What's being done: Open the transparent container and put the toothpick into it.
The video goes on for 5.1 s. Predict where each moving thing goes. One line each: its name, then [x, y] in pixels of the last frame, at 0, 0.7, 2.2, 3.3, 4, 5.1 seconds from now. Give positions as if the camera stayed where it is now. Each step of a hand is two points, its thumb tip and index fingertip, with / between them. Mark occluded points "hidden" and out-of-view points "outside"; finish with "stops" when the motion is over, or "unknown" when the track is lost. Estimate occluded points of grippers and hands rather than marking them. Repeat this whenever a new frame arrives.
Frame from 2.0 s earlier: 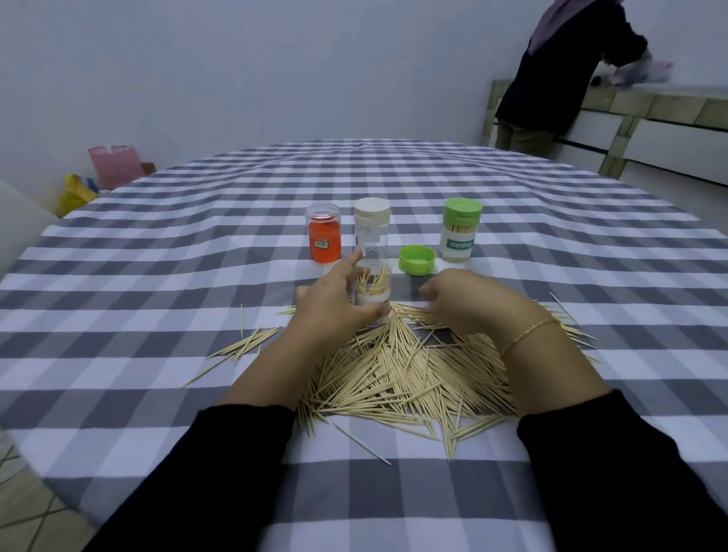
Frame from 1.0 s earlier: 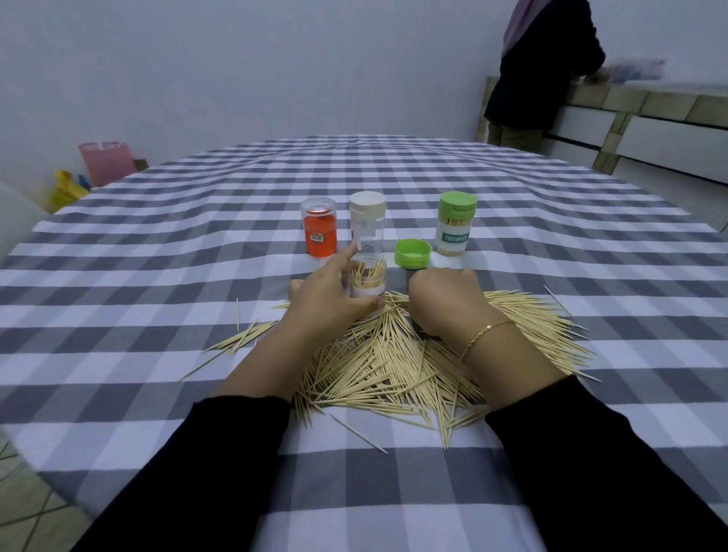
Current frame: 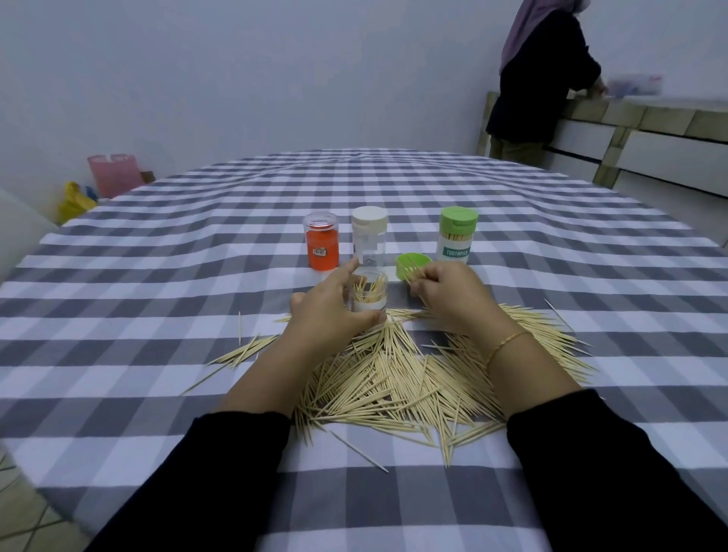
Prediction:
small bunch of toothpicks: [414, 275] [396, 227] hidden hidden hidden hidden
small bunch of toothpicks: hidden hidden hidden hidden [401, 318] [408, 286]
right hand: [414, 281]/[408, 292] [388, 224]/[383, 222] [418, 271]/[399, 269] [398, 308]/[397, 316] [411, 312]/[401, 292] [435, 289]/[421, 286]

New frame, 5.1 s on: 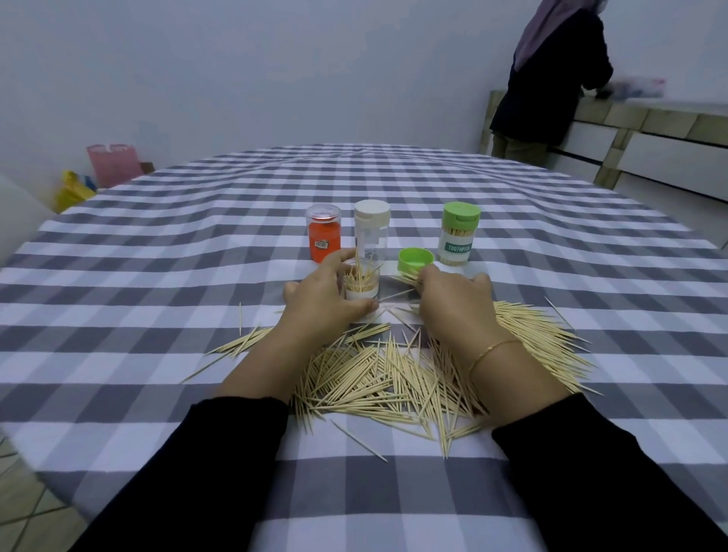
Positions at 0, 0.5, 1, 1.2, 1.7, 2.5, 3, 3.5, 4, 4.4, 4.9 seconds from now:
clear open toothpick container: [362, 282] [371, 285] [375, 285] [376, 287] [375, 287] [375, 287] [376, 287] [375, 287] [376, 288] [376, 287] [381, 290]
small bunch of toothpicks: [409, 280] [432, 262] [408, 234] [387, 239] [379, 260] hidden hidden hidden hidden hidden hidden
small bunch of toothpicks: hidden hidden hidden hidden hidden hidden hidden [451, 312] [437, 301] [443, 249] [430, 226]
left hand: [378, 295]/[352, 244] [390, 298]/[359, 244] [392, 298]/[360, 245] [396, 298]/[369, 248] [392, 295]/[363, 242] [390, 302]/[378, 254] [391, 308]/[369, 249] [392, 309]/[369, 248] [392, 309]/[368, 249] [392, 309]/[368, 247] [400, 312]/[371, 248]
right hand: [437, 284]/[422, 281] [432, 244]/[421, 247] [406, 229]/[392, 232] [382, 239]/[370, 246] [374, 255]/[362, 253] [385, 262]/[374, 246] [477, 298]/[462, 296] [469, 316]/[465, 311] [459, 304]/[450, 307] [437, 260]/[428, 264] [415, 231]/[409, 228]

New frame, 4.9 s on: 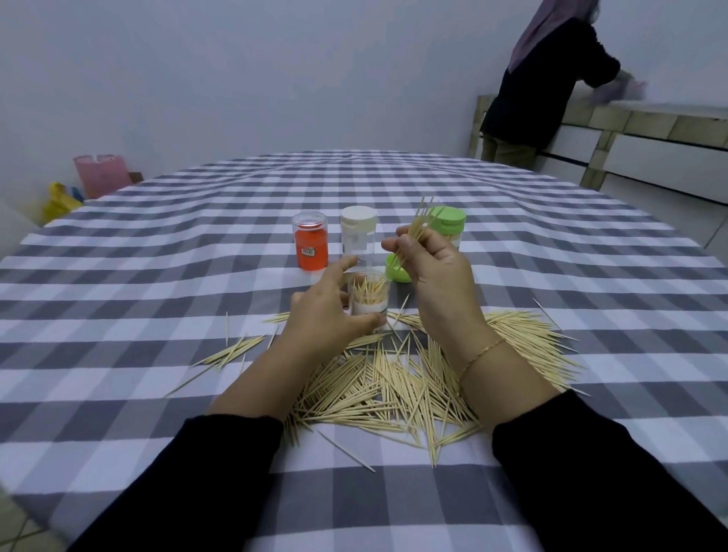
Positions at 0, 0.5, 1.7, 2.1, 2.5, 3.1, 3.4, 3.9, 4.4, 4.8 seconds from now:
small bunch of toothpicks: [414, 231] [375, 263] hidden hidden hidden hidden hidden hidden hidden hidden
small bunch of toothpicks: hidden hidden hidden hidden hidden hidden [409, 315] [403, 316] [404, 308] [407, 272]
left hand: [387, 318]/[358, 254] [387, 318]/[358, 254] [386, 314]/[370, 261] [385, 315]/[371, 261] [385, 316]/[371, 263] [386, 315]/[370, 262] [386, 315]/[370, 261] [386, 315]/[370, 261] [387, 317]/[364, 249] [387, 317]/[365, 249]
right hand: [400, 236]/[393, 233] [365, 272]/[357, 263] [442, 292]/[422, 282] [420, 332]/[432, 305] [448, 326]/[442, 321] [446, 320]/[444, 326] [439, 312]/[432, 310] [432, 307]/[419, 305] [428, 302]/[417, 305] [417, 276]/[410, 290]

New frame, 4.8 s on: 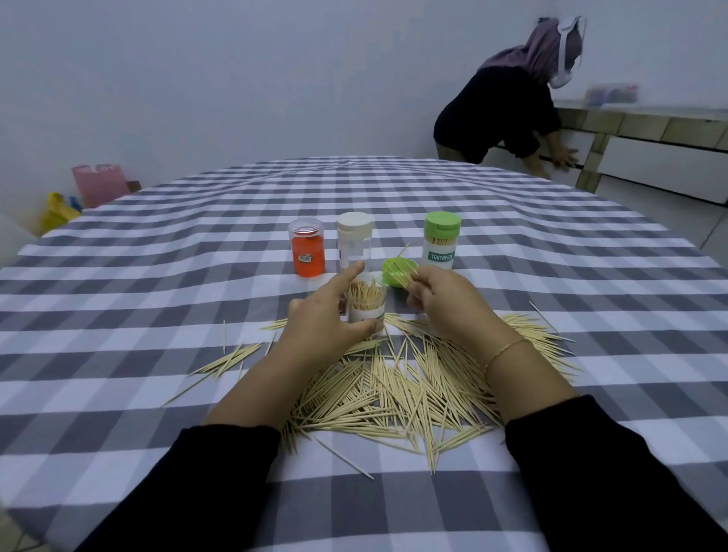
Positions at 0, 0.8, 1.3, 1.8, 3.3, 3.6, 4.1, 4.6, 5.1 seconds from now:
small bunch of toothpicks: [404, 277] [379, 240] [379, 241] [368, 268] hidden hidden hidden hidden hidden
small bunch of toothpicks: hidden hidden hidden hidden hidden hidden [424, 298] [425, 267] [393, 244]
left hand: [384, 322]/[361, 255] [384, 321]/[354, 251] [387, 318]/[354, 249] [377, 310]/[358, 247] [367, 276]/[364, 249] [365, 274]/[361, 246] [368, 272]/[364, 245] [381, 301]/[363, 243] [388, 307]/[349, 240]
right hand: [413, 281]/[407, 294] [380, 244]/[367, 247] [375, 242]/[362, 247] [364, 268]/[350, 267] [471, 344]/[470, 322] [470, 339]/[473, 326] [445, 302]/[442, 310] [419, 265]/[410, 265] [387, 243]/[378, 239]

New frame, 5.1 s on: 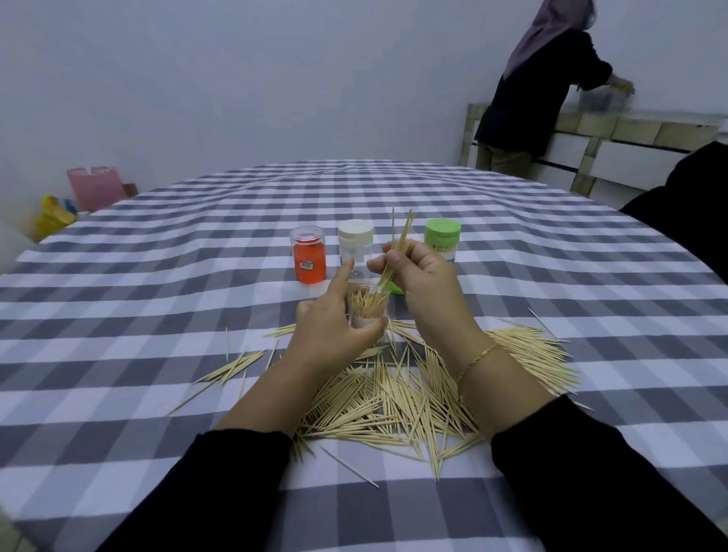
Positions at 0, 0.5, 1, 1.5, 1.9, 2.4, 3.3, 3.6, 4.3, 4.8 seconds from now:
clear open toothpick container: [367, 312] [362, 310] [367, 320] [368, 319] [367, 315] [355, 321] [376, 319] stops
small bunch of toothpicks: [395, 253] [383, 271] hidden hidden hidden hidden hidden hidden hidden hidden
left hand: [390, 314]/[351, 248] [381, 300]/[361, 244] [357, 275]/[366, 269] [352, 300]/[359, 260] [368, 320]/[367, 266] [379, 329]/[376, 272] [390, 328]/[384, 261] [391, 326]/[384, 261] [390, 330]/[381, 261] [388, 330]/[378, 261]
right hand: [389, 252]/[380, 248] [372, 279]/[359, 279] [365, 282]/[358, 263] [377, 267]/[372, 246] [371, 269]/[375, 250] [346, 286]/[345, 247] [443, 283]/[427, 273] [461, 296]/[437, 266] [474, 351]/[486, 337] [463, 337]/[451, 327]

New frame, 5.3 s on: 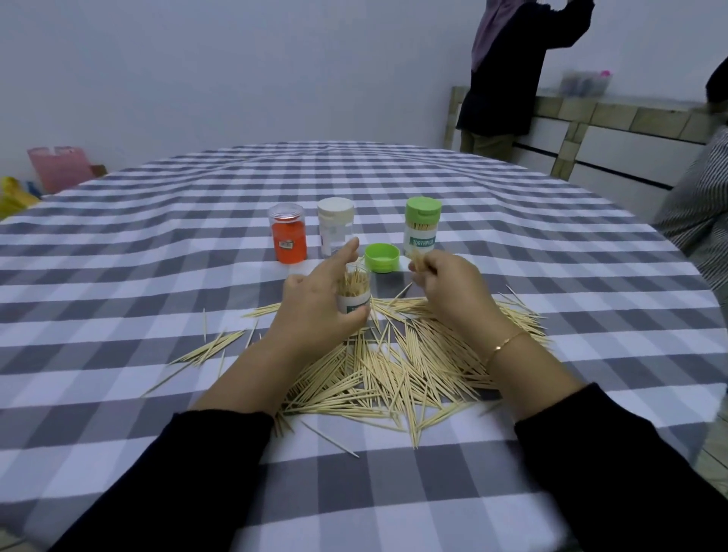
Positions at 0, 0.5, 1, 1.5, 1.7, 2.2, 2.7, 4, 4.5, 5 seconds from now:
small bunch of toothpicks: [417, 262] [405, 235] [384, 236] [367, 245] [364, 255] hidden hidden hidden hidden hidden
left hand: [371, 307]/[356, 234] [372, 305]/[350, 230] [371, 308]/[341, 232] [375, 307]/[336, 229] [369, 307]/[334, 229] [370, 306]/[335, 227] [366, 305]/[332, 228] [367, 298]/[362, 253] stops
right hand: [418, 270]/[407, 266] [400, 225]/[393, 219] [380, 225]/[374, 218] [359, 244]/[353, 229] [355, 254]/[351, 215] [363, 243]/[364, 213] [350, 253]/[341, 233] [381, 231]/[367, 258] [430, 338]/[433, 330] [529, 416]/[484, 374]

